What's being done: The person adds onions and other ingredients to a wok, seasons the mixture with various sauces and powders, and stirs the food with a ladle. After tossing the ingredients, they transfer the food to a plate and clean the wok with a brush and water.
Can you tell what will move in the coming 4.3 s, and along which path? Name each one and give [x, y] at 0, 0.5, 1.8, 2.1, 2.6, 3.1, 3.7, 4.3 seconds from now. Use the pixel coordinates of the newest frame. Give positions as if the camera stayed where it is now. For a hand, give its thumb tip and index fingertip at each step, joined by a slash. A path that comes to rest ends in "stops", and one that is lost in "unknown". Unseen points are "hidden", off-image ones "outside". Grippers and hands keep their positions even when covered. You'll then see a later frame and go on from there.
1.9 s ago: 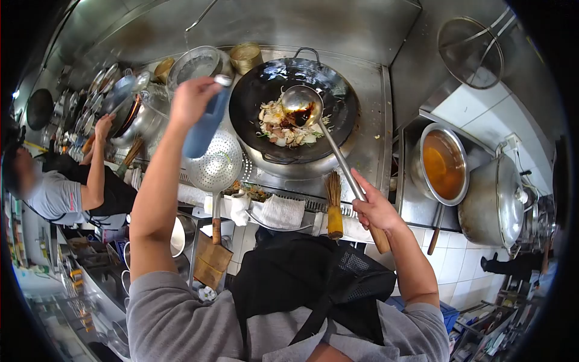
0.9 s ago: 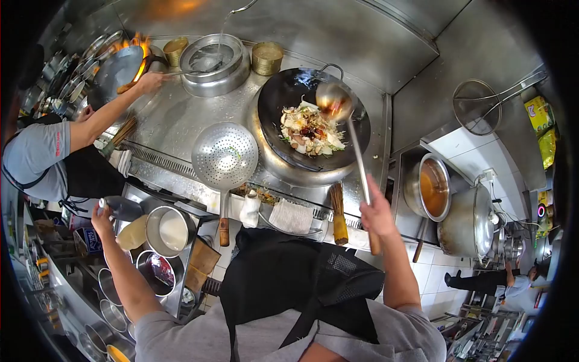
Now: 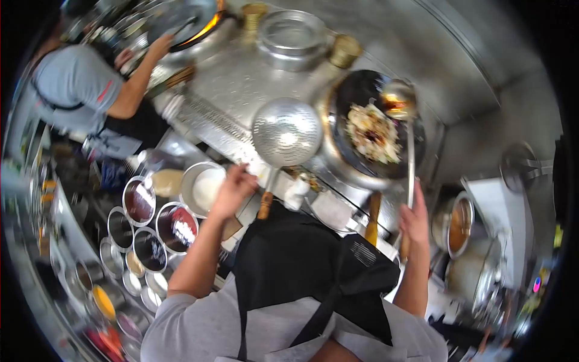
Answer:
long steel ladle with wooden grip: [411, 149] [411, 282] [387, 318] [410, 290] [425, 184] [393, 194] [407, 207] [412, 205]
black wok: [378, 125] [378, 125] [378, 125] [378, 125] [378, 125] [372, 139] [373, 143] [380, 142]
bunched white cloth: [297, 192] [296, 186] [309, 208] [310, 172] [333, 172] [350, 197] [361, 188] [369, 184]
stir-fried onion and meat mixture: [373, 133] [373, 133] [373, 133] [373, 133] [373, 133] [372, 141] [377, 138] [376, 146]
left hand: [251, 180]/[248, 163] [299, 198]/[295, 173] [315, 211]/[314, 193] [314, 169]/[319, 158] [335, 156]/[342, 164] [361, 186]/[362, 181] [370, 178]/[370, 179] [377, 174]/[378, 179]
right hand: [402, 205]/[416, 180] [374, 325]/[382, 314] [368, 345]/[378, 333] [395, 340]/[401, 321] [409, 236]/[426, 212] [406, 264]/[411, 230] [410, 272]/[422, 242] [424, 262]/[428, 231]

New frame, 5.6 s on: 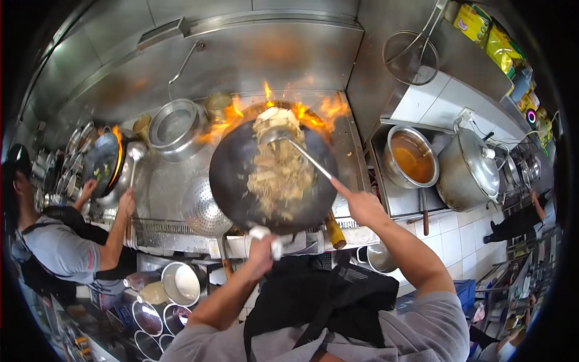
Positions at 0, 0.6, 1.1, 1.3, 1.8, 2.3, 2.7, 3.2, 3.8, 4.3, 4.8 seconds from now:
long steel ladle with wooden grip: [308, 158] [310, 169] [314, 147] [301, 166] [318, 172] [314, 162] [315, 167] [312, 188] [323, 175] [295, 152] [283, 155]
black wok: [274, 176] [273, 166] [276, 131] [279, 164] [274, 170] [276, 152] [274, 150] [274, 151] [274, 144] stops
bunched white cloth: [269, 241] [264, 225] [281, 208] [271, 216] [273, 226] [270, 201] [270, 203] [269, 199] [262, 200] [236, 238] [225, 238]
stir-fried onion and meat mixture: [280, 165] [272, 145] [269, 123] [273, 160] [269, 162] [277, 166] [276, 160] [268, 159] [268, 143] [264, 148] [258, 153]
left hand: [275, 233]/[271, 224] [266, 215]/[265, 212] [283, 199]/[274, 191] [274, 202]/[274, 200] [277, 213]/[275, 209] [272, 194]/[275, 194] [272, 192]/[274, 190] [270, 188]/[272, 189] [260, 186]/[265, 189] [242, 245]/[227, 227] [285, 325]/[297, 321]
right hand: [357, 201]/[337, 174] [356, 217]/[339, 188] [327, 195]/[331, 164] [318, 199]/[317, 174] [361, 198]/[346, 175] [346, 191]/[334, 169] [355, 196]/[338, 174] [361, 218]/[345, 196] [365, 215]/[350, 192] [308, 181]/[306, 158] [305, 180]/[297, 157]

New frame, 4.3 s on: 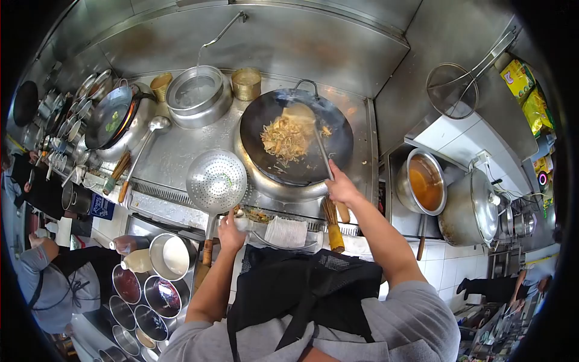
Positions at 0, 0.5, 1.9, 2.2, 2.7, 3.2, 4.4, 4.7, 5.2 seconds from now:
long steel ladle with wooden grip: [321, 149] [308, 149] [389, 174] [430, 211] [351, 194] [336, 178] [362, 197] [346, 151] [324, 162]
black wok: [297, 137] [297, 137] [297, 137] [297, 137] [297, 138] [294, 164] [297, 135] stops
bunched white cloth: [239, 223] [249, 231] [236, 222] [240, 199] [286, 183] [272, 224] [286, 183] [257, 229] [218, 239]
stir-fried onion and meat mixture: [289, 137] [280, 141] [294, 149] [294, 149] [294, 149] [298, 135] [294, 137] [294, 137] [288, 143]
left hand: [243, 230]/[232, 209] [296, 331]/[310, 329] [243, 227]/[231, 211] [239, 190]/[248, 189] [288, 163]/[291, 171] [277, 215]/[278, 211] [289, 171]/[290, 174] [254, 215]/[261, 217] [215, 223]/[220, 220]
right hand: [327, 182]/[330, 159] [324, 181]/[321, 155] [381, 226]/[399, 203] [416, 233]/[430, 222] [378, 250]/[377, 222] [365, 234]/[358, 206] [401, 244]/[389, 216] [363, 195]/[363, 170] [346, 206]/[345, 178]

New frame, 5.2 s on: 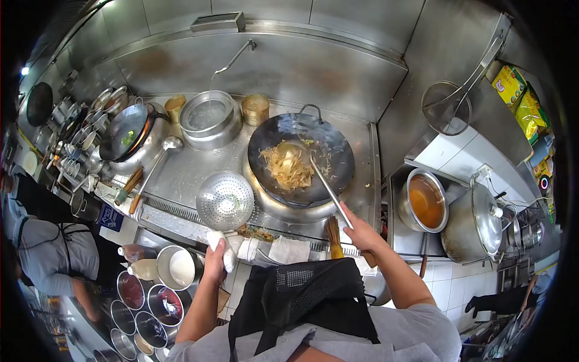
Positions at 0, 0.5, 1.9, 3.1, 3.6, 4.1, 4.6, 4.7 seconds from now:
long steel ladle with wooden grip: [324, 183] [317, 190] [332, 201] [343, 212] [343, 173] [322, 167] [344, 181] [357, 183]
black wok: [301, 160] [301, 160] [296, 187] [301, 164] stops
bunched white cloth: [223, 251] [246, 234] [267, 255] [286, 210] [242, 259] [228, 257] [253, 238] [264, 230]
stir-fried onion and meat mixture: [290, 165] [301, 159] [304, 162] [300, 163] [303, 161] [296, 167] [308, 174] [308, 172]
left hand: [222, 236]/[226, 234] [243, 220]/[248, 222] [275, 248]/[275, 247] [291, 202]/[292, 202] [241, 243]/[247, 246] [222, 246]/[228, 245] [255, 223]/[259, 225] [263, 214]/[271, 218]
right hand: [346, 224]/[344, 197] [350, 235]/[340, 208] [367, 252]/[358, 224] [378, 261]/[373, 235] [342, 214]/[350, 191] [326, 196]/[334, 175] [376, 227]/[365, 205] [377, 229]/[372, 205]

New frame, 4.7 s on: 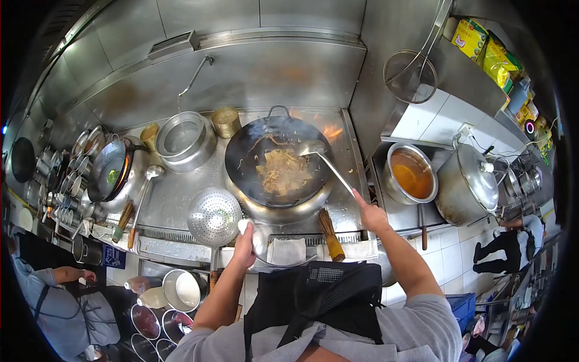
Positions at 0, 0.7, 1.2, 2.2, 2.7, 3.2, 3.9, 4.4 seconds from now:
long steel ladle with wooden grip: [335, 172] [320, 192] [339, 182] [340, 185] [288, 184] [323, 221] [325, 208] [325, 209]
black wok: [279, 161] [276, 196] [278, 173] [275, 173] [276, 161] [274, 175] [275, 180] [274, 180]
bunched white cloth: [254, 237] [265, 258] [265, 227] [265, 216] [273, 206] [272, 217] [271, 217] [264, 218]
stir-fried onion and meat mixture: [284, 172] [279, 153] [279, 164] [278, 178] [280, 165] [277, 181] [278, 181] [273, 173]
left hand: [249, 221]/[258, 223] [268, 246]/[268, 244] [267, 219]/[269, 218] [267, 206]/[269, 206] [274, 190]/[278, 196] [272, 205]/[275, 206] [270, 204]/[273, 206] [265, 208]/[267, 211]
right hand: [366, 212]/[355, 189] [365, 237]/[349, 213] [364, 242]/[361, 216] [356, 242]/[358, 213] [333, 214]/[314, 195] [370, 265]/[359, 238] [377, 234]/[356, 209] [369, 241]/[356, 217]

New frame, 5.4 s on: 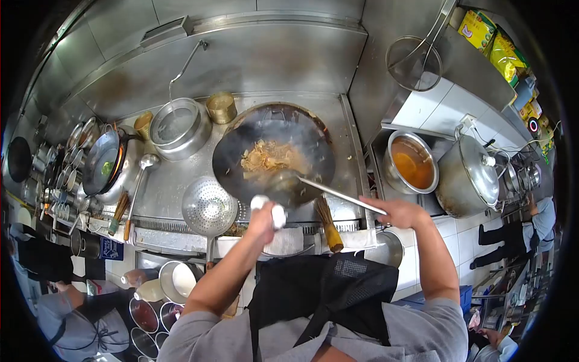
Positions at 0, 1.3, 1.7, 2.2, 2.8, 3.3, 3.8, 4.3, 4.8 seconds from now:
long steel ladle with wooden grip: [330, 191] [323, 189] [321, 173] [302, 183] [306, 191] [313, 203] [317, 199] [311, 173] [277, 184]
black wok: [273, 163] [278, 166] [270, 171] [267, 158] [265, 160] [260, 157] [271, 157] [255, 162] [259, 152]
bunched white cloth: [272, 211] [275, 216] [270, 239] [263, 201] [261, 205] [261, 199] [269, 202] [248, 207] [258, 206]
stir-fried onion and meat mixture: [272, 160] [285, 168] [270, 140] [266, 160] [263, 169] [258, 164] [268, 165] [255, 166] [246, 141]
left hand: [273, 200]/[277, 200] [275, 201]/[278, 200] [275, 232]/[273, 222] [264, 191]/[267, 192] [262, 194]/[263, 195] [262, 189]/[265, 191] [267, 190]/[272, 193] [246, 192]/[251, 194] [263, 199]/[262, 196]
right hand: [380, 219]/[362, 194] [373, 220]/[362, 194] [366, 215]/[351, 188] [341, 217]/[323, 193] [356, 221]/[336, 196] [354, 242]/[342, 216] [363, 239]/[350, 210] [340, 236]/[338, 201] [290, 207]/[289, 191]

